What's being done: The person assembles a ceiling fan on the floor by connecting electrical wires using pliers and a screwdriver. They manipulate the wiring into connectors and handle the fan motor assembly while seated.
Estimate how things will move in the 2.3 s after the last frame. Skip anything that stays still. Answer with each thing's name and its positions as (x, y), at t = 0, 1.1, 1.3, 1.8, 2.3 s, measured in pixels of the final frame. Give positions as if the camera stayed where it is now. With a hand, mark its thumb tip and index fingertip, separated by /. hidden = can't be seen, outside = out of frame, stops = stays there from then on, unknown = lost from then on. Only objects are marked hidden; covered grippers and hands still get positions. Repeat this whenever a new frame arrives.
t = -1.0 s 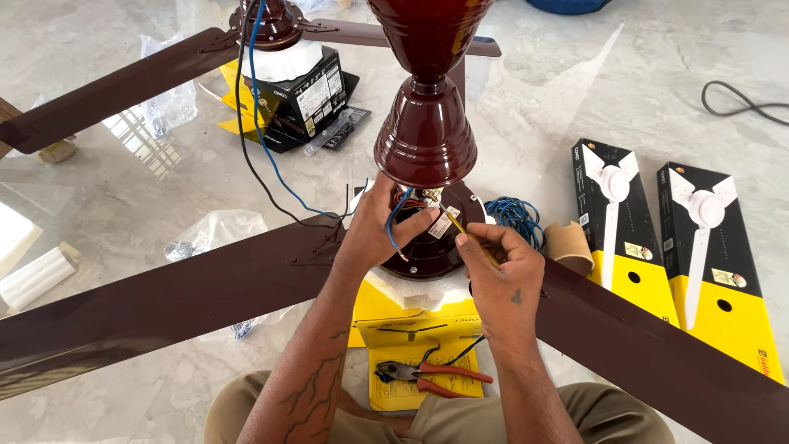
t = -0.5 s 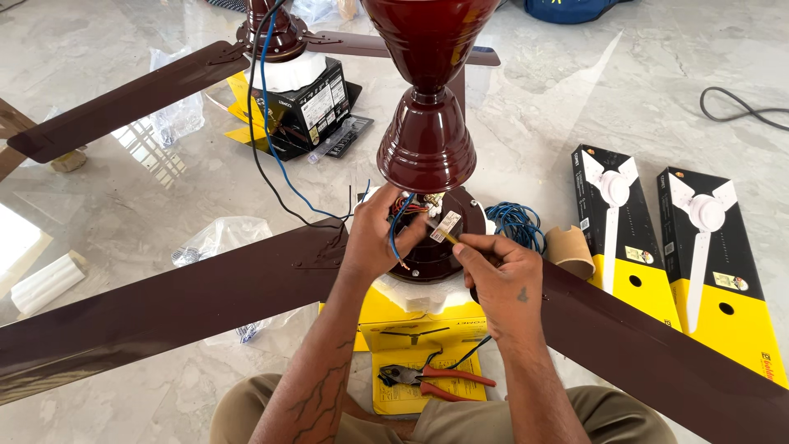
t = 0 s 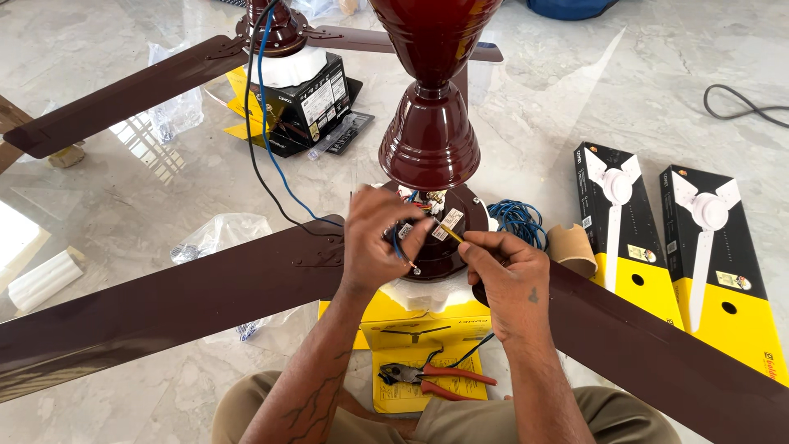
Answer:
short blue wire: (396, 237) (394, 211) stops
long black and blue wire pair: (261, 154) (261, 154) (265, 151) (277, 139) (275, 135)
left hand: (426, 223)/(415, 209) (391, 192)/(390, 192) (383, 190)/(386, 184) (382, 191)/(363, 164) (383, 187)/(384, 180)
right hand: (464, 249)/(465, 238) (478, 246)/(474, 238) (480, 244)/(477, 236) (475, 240)/(474, 232) (474, 241)/(474, 233)

